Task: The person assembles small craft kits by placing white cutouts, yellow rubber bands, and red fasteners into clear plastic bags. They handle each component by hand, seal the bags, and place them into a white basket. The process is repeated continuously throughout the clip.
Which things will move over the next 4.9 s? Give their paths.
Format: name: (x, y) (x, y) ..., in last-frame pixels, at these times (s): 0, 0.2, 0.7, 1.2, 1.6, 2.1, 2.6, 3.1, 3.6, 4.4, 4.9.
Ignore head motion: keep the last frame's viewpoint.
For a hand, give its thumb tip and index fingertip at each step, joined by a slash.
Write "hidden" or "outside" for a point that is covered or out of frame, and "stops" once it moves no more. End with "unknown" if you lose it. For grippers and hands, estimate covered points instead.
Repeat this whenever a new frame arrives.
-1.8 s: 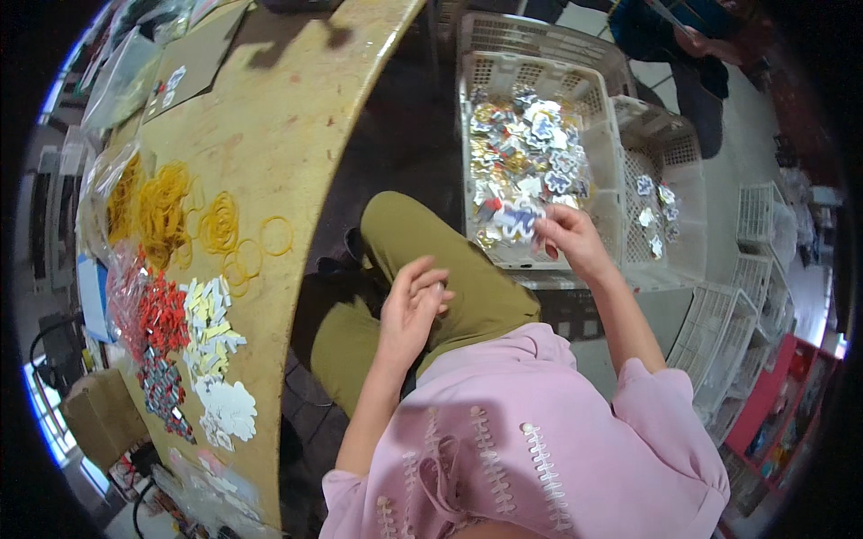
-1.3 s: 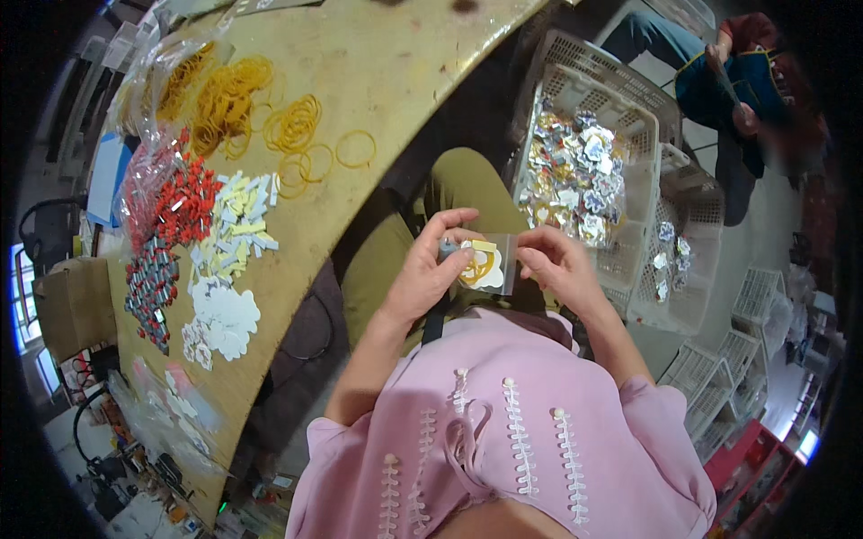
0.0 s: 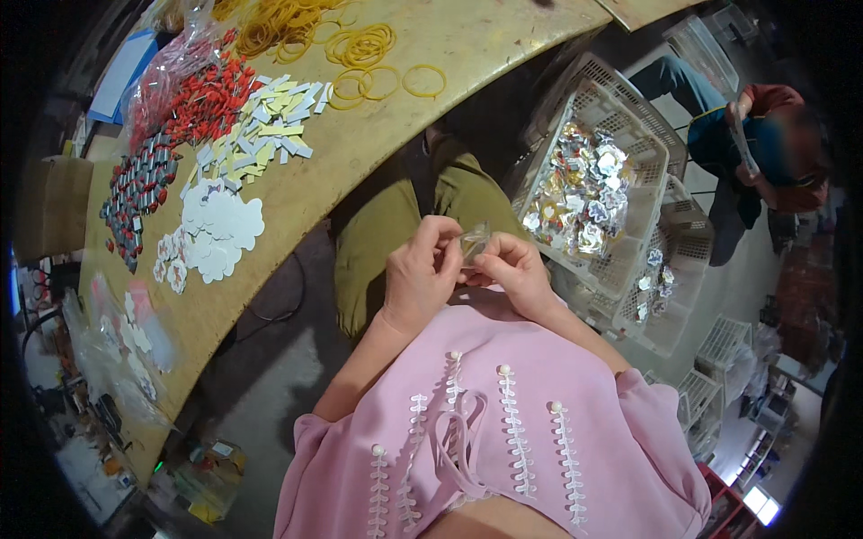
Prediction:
clear plastic craft kit bag: (471, 248) (480, 240) (470, 242) (469, 241) (463, 222) (464, 196) (434, 137) (429, 131) (420, 115) stops
yellow rubber band: hidden hidden hidden hidden hidden hidden hidden hidden (390, 107) (389, 86) (383, 95)
left hand: (456, 242)/(456, 240) (464, 250)/(471, 245) (462, 271)/(473, 257) (443, 258)/(445, 240) (446, 237)/(435, 223) (443, 205)/(435, 188) (401, 136)/(397, 121) (389, 119)/(387, 111) (372, 97)/(364, 89) (359, 60)/(348, 54) (358, 65)/(353, 65)
right hand: (474, 258)/(483, 268) (487, 256)/(490, 265) (517, 227)/(483, 263) (492, 217)/(470, 212) (494, 202)/(471, 192) (497, 178)/(473, 166) (451, 149)/(441, 129) (442, 140)/(436, 127) (438, 122)/(426, 109) (422, 113)/(410, 104) (431, 107)/(417, 101)

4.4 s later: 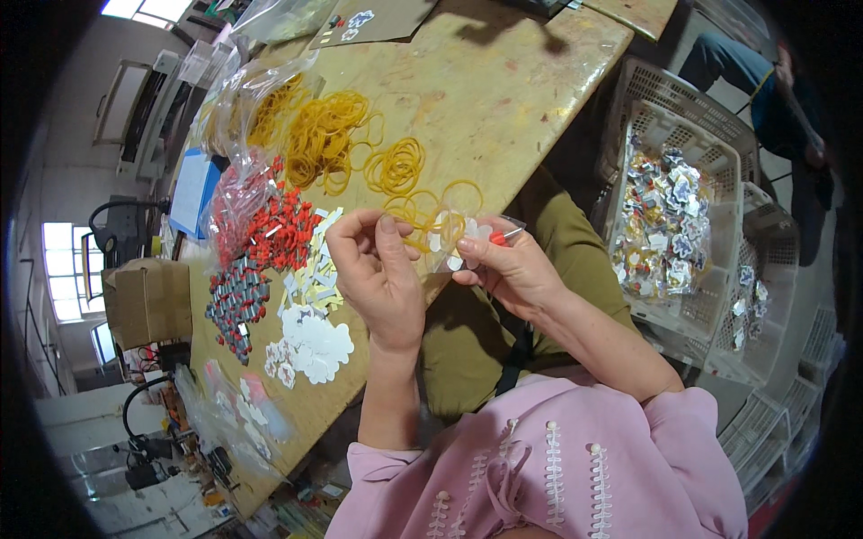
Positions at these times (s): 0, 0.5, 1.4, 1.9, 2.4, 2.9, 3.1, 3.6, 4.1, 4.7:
clear plastic craft kit bag: (460, 241) (459, 240) (470, 231) (475, 233) (471, 245) (466, 260) (460, 260) (464, 276) (457, 277) (473, 275)
yellow rubber band: (421, 237) (421, 240) (423, 209) hidden hidden hidden hidden hidden hidden hidden
left hand: (385, 220)/(374, 214) (388, 219)/(386, 214) (414, 213)/(416, 214) (384, 215)/(365, 191) (449, 258)/(425, 236) (435, 257)/(430, 253) (434, 257)/(432, 250) (432, 261)/(430, 253) (420, 270)/(409, 264) (442, 286)/(428, 282)
right hand: (467, 237)/(456, 224) (473, 229)/(462, 218) (480, 220)/(472, 212) (482, 223)/(474, 214) (481, 237)/(466, 221) (496, 231)/(460, 232) (484, 249)/(468, 239) (503, 227)/(469, 249) (490, 287)/(484, 262) (494, 285)/(488, 264)

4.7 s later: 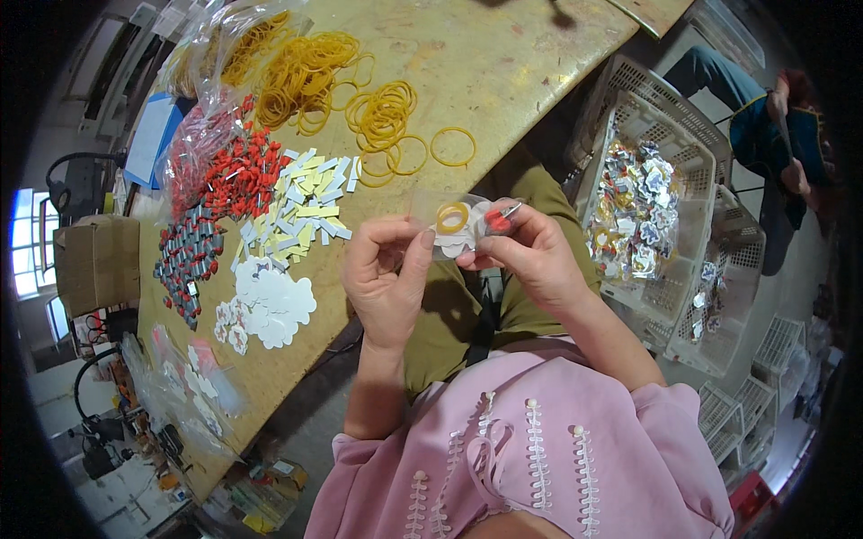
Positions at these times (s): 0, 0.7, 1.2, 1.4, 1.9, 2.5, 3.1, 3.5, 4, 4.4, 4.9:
clear plastic craft kit bag: (460, 226) (453, 234) (497, 277) (499, 278) (462, 268) (474, 283) (725, 248) hidden hidden hidden hidden
clear plastic craft kit bag: hidden hidden hidden hidden hidden hidden hidden hidden (574, 245) (518, 280) (504, 289)
left hand: (427, 236)/(411, 230) (419, 254)/(403, 252) (481, 335)/(484, 334) (484, 335)/(489, 331) (448, 274)/(439, 259) (460, 277)/(458, 278) (487, 270)/(485, 269) (494, 270)/(492, 267) (545, 262)/(534, 226) (495, 295)/(500, 289) (489, 291)/(490, 278)
right hand: (481, 240)/(473, 218) (479, 248)/(472, 221) (489, 259)/(481, 215) (493, 265)/(486, 216) (497, 269)/(489, 244) (492, 279)/(491, 274) (704, 255)/(707, 245) (596, 224)/(596, 213) (603, 244)/(602, 237) (560, 261)/(549, 278) (512, 283)/(515, 294)

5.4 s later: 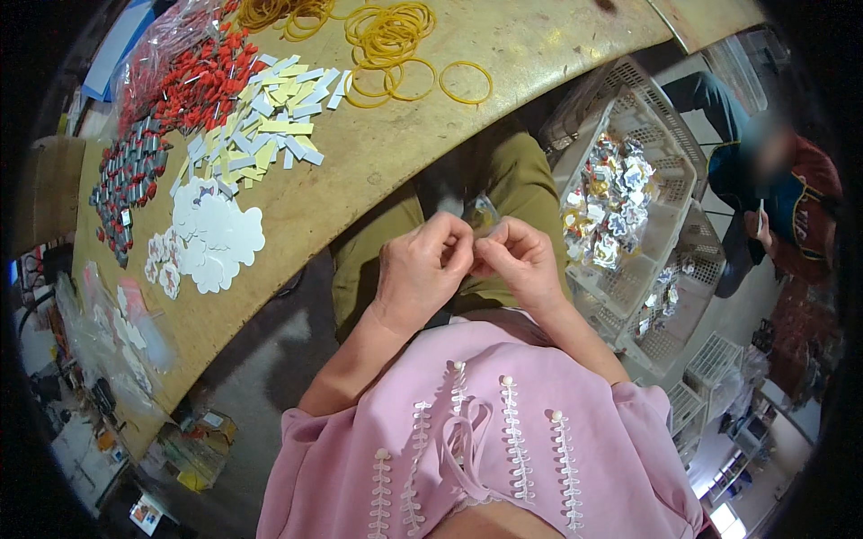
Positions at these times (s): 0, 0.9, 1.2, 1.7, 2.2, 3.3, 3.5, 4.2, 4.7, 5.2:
clear plastic craft kit bag: (481, 222) (491, 253) (477, 242) (484, 231) (512, 189) (486, 152) (524, 168) (504, 176) (494, 184) (490, 173)
yellow rubber band: (465, 82) (465, 82) (465, 82) (465, 82) (465, 82) (465, 82) (503, 103) hidden hidden hidden
yellow rubber band: hidden hidden hidden (464, 232) (491, 181) (470, 83) (471, 81) hidden hidden hidden
yellow rubber band: hidden hidden hidden hidden hidden hidden hidden hidden (497, 176) (444, 111)
left hand: (463, 237)/(461, 235) (452, 267)/(467, 261) (439, 254)/(452, 241) (461, 249)/(460, 228) (471, 190)/(471, 178) (423, 114)/(448, 93) (469, 123)/(488, 93) (456, 184)/(466, 165) (460, 192)/(459, 176) (386, 109)/(383, 95)
right hand: (481, 241)/(487, 253) (528, 205)/(477, 226) (504, 232)/(484, 229) (494, 227)/(487, 221) (533, 183)/(516, 173) (511, 144)/(495, 135) (540, 160)/(526, 149) (526, 165)/(501, 156) (510, 177)/(491, 168) (519, 167)/(497, 157)

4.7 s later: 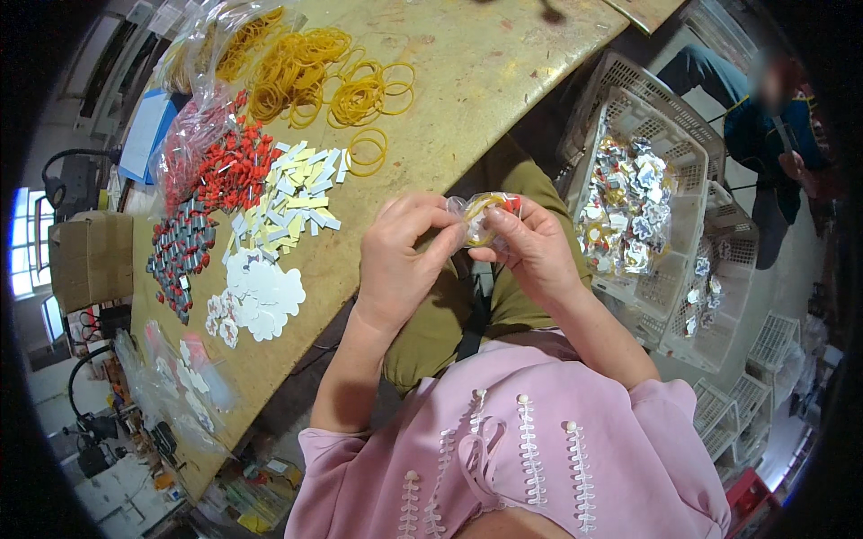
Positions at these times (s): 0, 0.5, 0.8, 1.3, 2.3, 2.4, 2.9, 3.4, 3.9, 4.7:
clear plastic craft kit bag: (484, 220) (485, 209) (491, 204) (471, 237) (480, 268) (481, 267) (687, 245) hidden hidden hidden
clear plastic craft kit bag: hidden hidden hidden hidden hidden hidden hidden hidden (621, 248) (515, 268)
yellow rubber band: (467, 216) (406, 176) (325, 182) stops
left hand: (456, 232)/(451, 219) (378, 177)/(373, 166) (462, 234)/(429, 182) (430, 217)/(439, 220) (473, 247)/(469, 251) (471, 249)/(467, 254) (505, 269)/(502, 271) (492, 266)/(487, 266) (498, 276)/(495, 277) (481, 266)/(485, 255)
right hand: (496, 210)/(481, 206) (508, 199)/(490, 194) (516, 197)/(496, 191) (517, 200)/(486, 202) (492, 248)/(488, 243) (489, 254)/(489, 248) (703, 252)/(701, 244) (596, 240)/(608, 220) (628, 247)/(629, 246) (566, 233)/(531, 261)

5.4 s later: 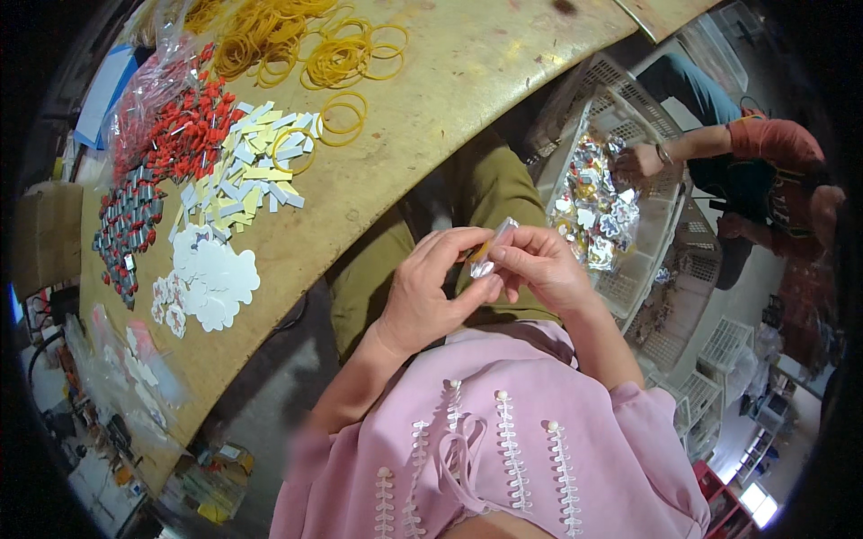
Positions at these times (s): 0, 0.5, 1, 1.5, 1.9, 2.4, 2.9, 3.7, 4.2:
clear plastic craft kit bag: (491, 249) (477, 252) (473, 262) (483, 267) (474, 261) (474, 257) (472, 260) (466, 259) (468, 267)
left hand: (488, 280)/(484, 233) (461, 244)/(467, 231) (461, 256)/(470, 250) (467, 265)/(465, 257) (474, 275)/(469, 271) (464, 276)/(465, 264) (467, 276)/(463, 269) (451, 264)/(458, 254) (450, 267)/(456, 250)
right hand: (498, 245)/(491, 260) (514, 232)/(497, 254) (493, 261)/(500, 240) (486, 261)/(486, 271) (477, 260)/(481, 275) (476, 253)/(471, 267) (473, 262)/(474, 271) (469, 267)/(470, 284) (492, 256)/(457, 236)

